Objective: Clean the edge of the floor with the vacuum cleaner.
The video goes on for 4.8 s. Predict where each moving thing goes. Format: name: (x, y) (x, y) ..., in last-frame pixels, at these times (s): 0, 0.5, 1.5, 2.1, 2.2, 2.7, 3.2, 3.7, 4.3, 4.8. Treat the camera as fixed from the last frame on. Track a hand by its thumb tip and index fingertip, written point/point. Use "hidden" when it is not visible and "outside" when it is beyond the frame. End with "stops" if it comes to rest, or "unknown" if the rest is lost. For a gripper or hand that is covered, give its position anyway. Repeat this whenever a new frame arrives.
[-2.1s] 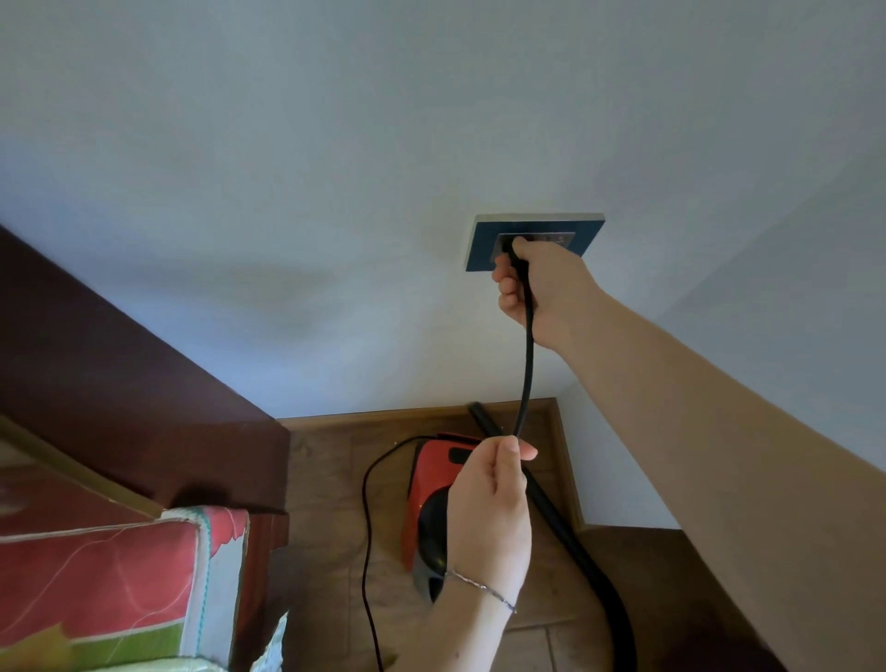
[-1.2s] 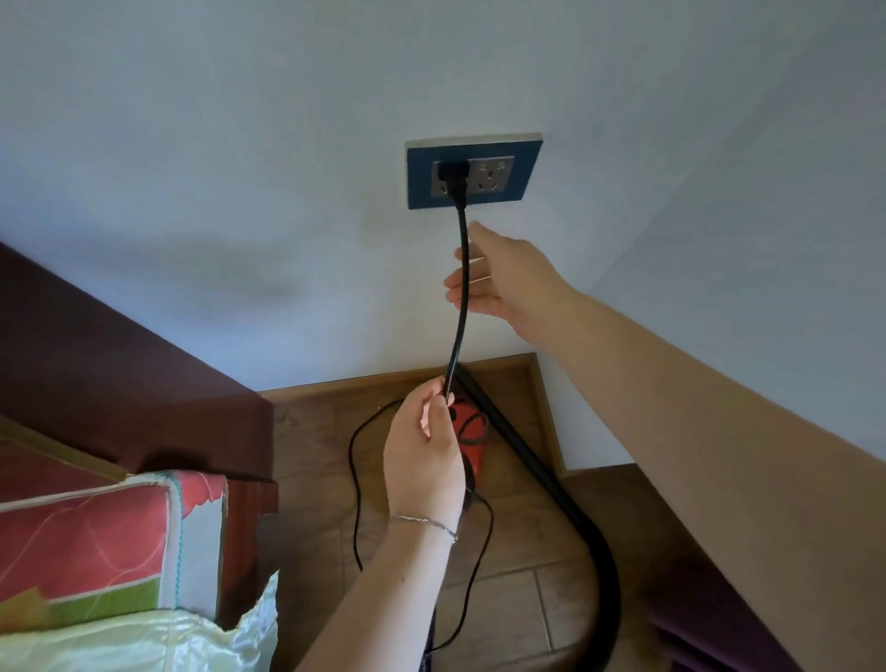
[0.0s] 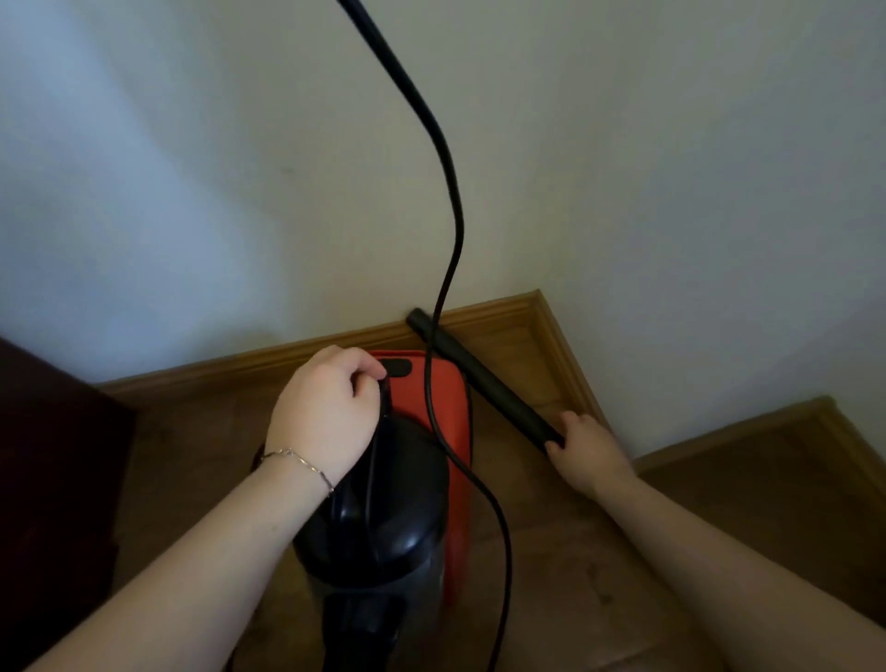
black vacuum wand with hose: (501, 395) (498, 393) (477, 387) (485, 394) (493, 395) (516, 399) (507, 397) (517, 402) (556, 392) (662, 396)
left hand: (359, 371)/(388, 373) (367, 362)/(392, 363) (418, 360)/(417, 382) (415, 351)/(401, 388) (411, 349)/(389, 387) (410, 349)/(381, 380) (406, 343)/(377, 380) (393, 343)/(396, 356) (477, 379)/(473, 419) outside
right hand: (546, 435)/(556, 418) (548, 455)/(558, 440) (527, 469)/(530, 413) (524, 463)/(525, 419) (531, 464)/(535, 421) (555, 470)/(558, 423) (548, 464)/(550, 421) (560, 473)/(563, 425) (573, 454)/(588, 417) (653, 387)/(651, 391)

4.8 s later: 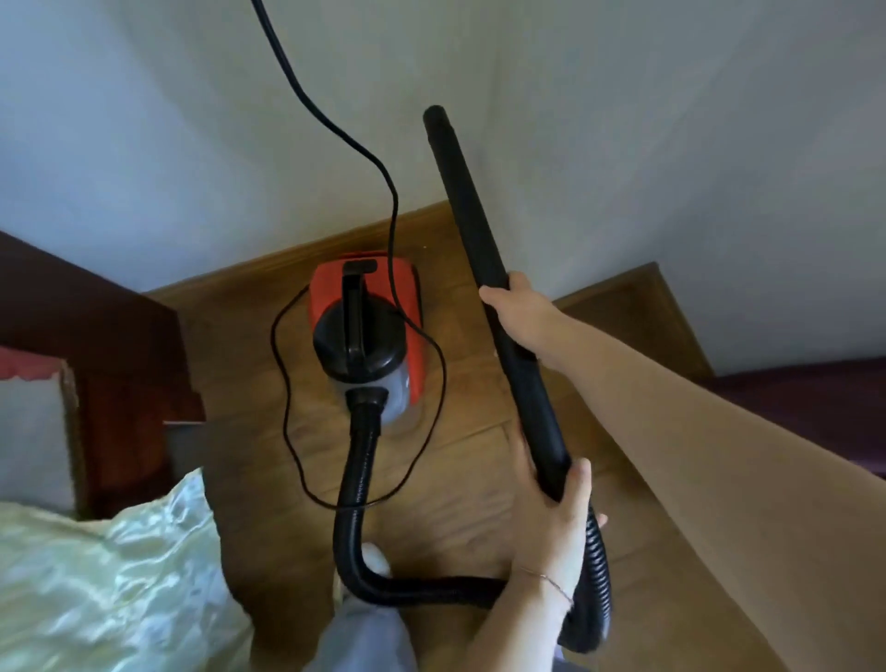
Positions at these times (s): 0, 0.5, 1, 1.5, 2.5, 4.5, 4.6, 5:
black vacuum wand with hose: (491, 284) (503, 436) (604, 625) outside hidden hidden hidden outside
left hand: (580, 460)/(538, 420) (542, 669)/(503, 588) outside outside unknown
right hand: (481, 282)/(494, 281) (492, 459)/(496, 439) (584, 633)/(582, 598) outside unknown

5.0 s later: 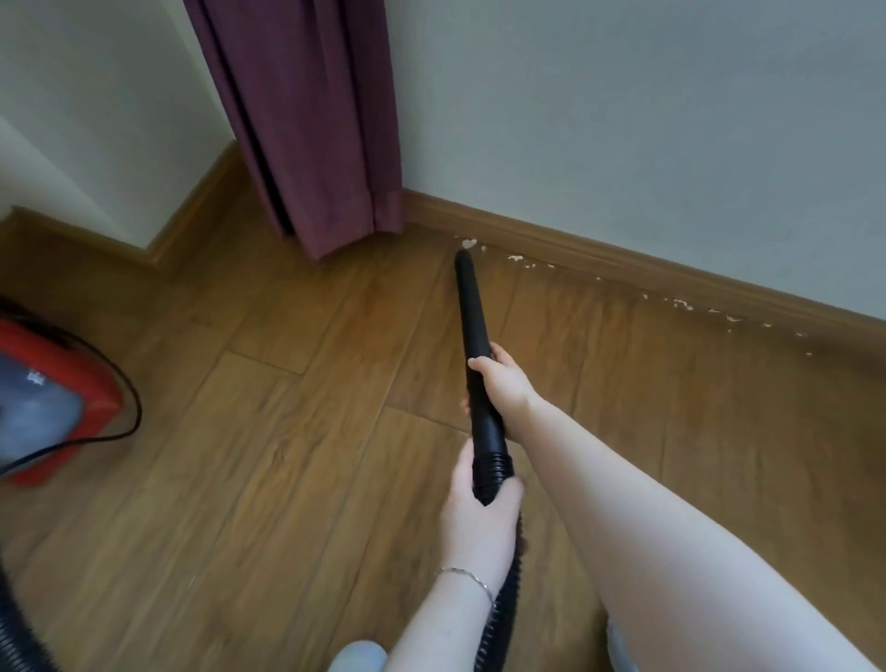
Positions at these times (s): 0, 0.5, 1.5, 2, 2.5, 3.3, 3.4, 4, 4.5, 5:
black vacuum wand with hose: (478, 353) (453, 323) (464, 315) (518, 335) (543, 353) (629, 375) (639, 375) (689, 388) (751, 402) (810, 412)
left hand: (518, 478)/(500, 425) (485, 412)/(464, 386) (498, 396)/(481, 374) (550, 433)/(531, 409) (559, 471)/(546, 436) (635, 489)/(611, 445) (646, 492)/(627, 450) (708, 511)/(689, 472) (761, 519)/(733, 471) (810, 522)/(781, 473)
right hand: (470, 367)/(484, 342) (449, 333)/(471, 315) (461, 322)/(467, 308) (508, 343)/(525, 328) (526, 370)/(543, 352) (602, 389)/(611, 373) (613, 389)/(622, 374) (656, 403)/(654, 391) (714, 413)/(711, 403) (766, 421)/(763, 414)

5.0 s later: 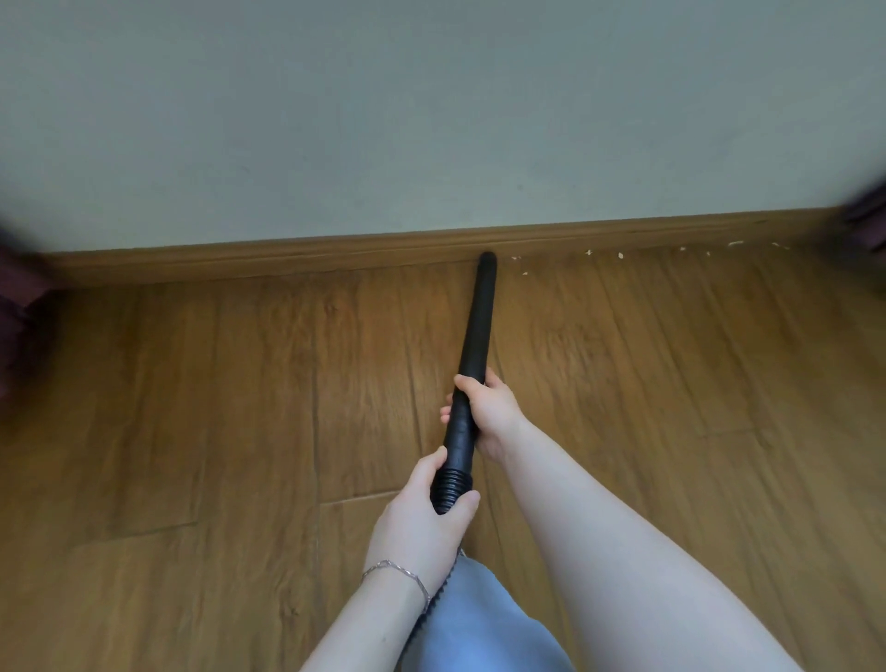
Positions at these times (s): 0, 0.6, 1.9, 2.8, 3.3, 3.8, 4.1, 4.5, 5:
black vacuum wand with hose: (473, 360) (521, 351) (631, 299) (673, 278) (701, 272) (741, 279) (760, 281) (756, 277) (729, 278)
left hand: (473, 489)/(452, 441) (499, 466)/(485, 417) (594, 371)/(592, 337) (631, 327)/(632, 301) (659, 319)/(660, 293) (708, 325)/(709, 302) (731, 329)/(729, 305) (726, 320)/(724, 298) (702, 335)/(697, 311)
right hand: (456, 379)/(460, 369) (499, 367)/(502, 359) (601, 313)/(604, 315) (650, 286)/(653, 289) (677, 281)/(681, 283) (716, 286)/(721, 294) (734, 291)/(734, 301) (732, 284)/(730, 295) (694, 289)/(716, 288)

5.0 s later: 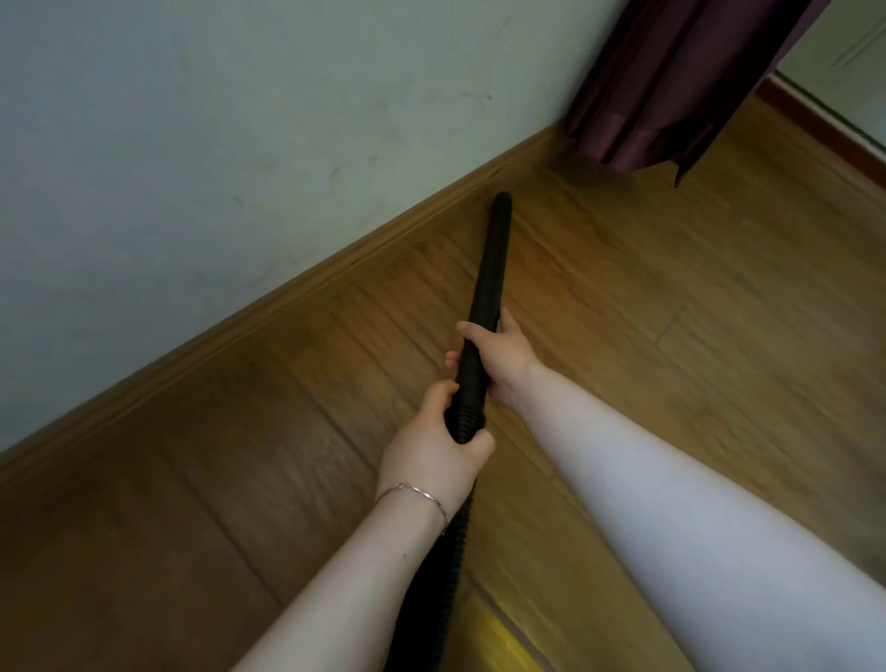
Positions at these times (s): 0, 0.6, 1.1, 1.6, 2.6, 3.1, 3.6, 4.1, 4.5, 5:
black vacuum wand with hose: (486, 305) (574, 624) hidden hidden hidden hidden hidden hidden hidden hidden
right hand: (457, 327)/(482, 302) (501, 660)/(536, 508) unknown

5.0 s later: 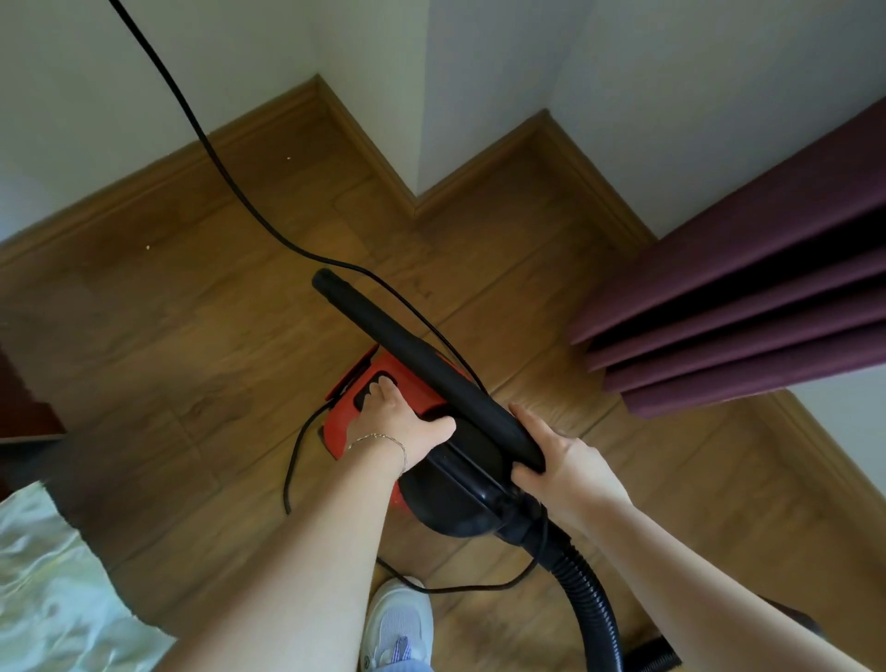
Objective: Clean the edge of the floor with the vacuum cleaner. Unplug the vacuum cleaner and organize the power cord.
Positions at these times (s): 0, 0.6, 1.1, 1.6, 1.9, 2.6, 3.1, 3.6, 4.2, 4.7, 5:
black vacuum wand with hose: (433, 371) (406, 364) (376, 405) hidden hidden (339, 345) (382, 392) (348, 320) stops
left hand: (449, 411)/(382, 367) (430, 377)/(390, 366) (466, 398)/(426, 400) unknown
right hand: (513, 460)/(511, 394) (508, 470)/(501, 388) (589, 610)/(563, 440) unknown

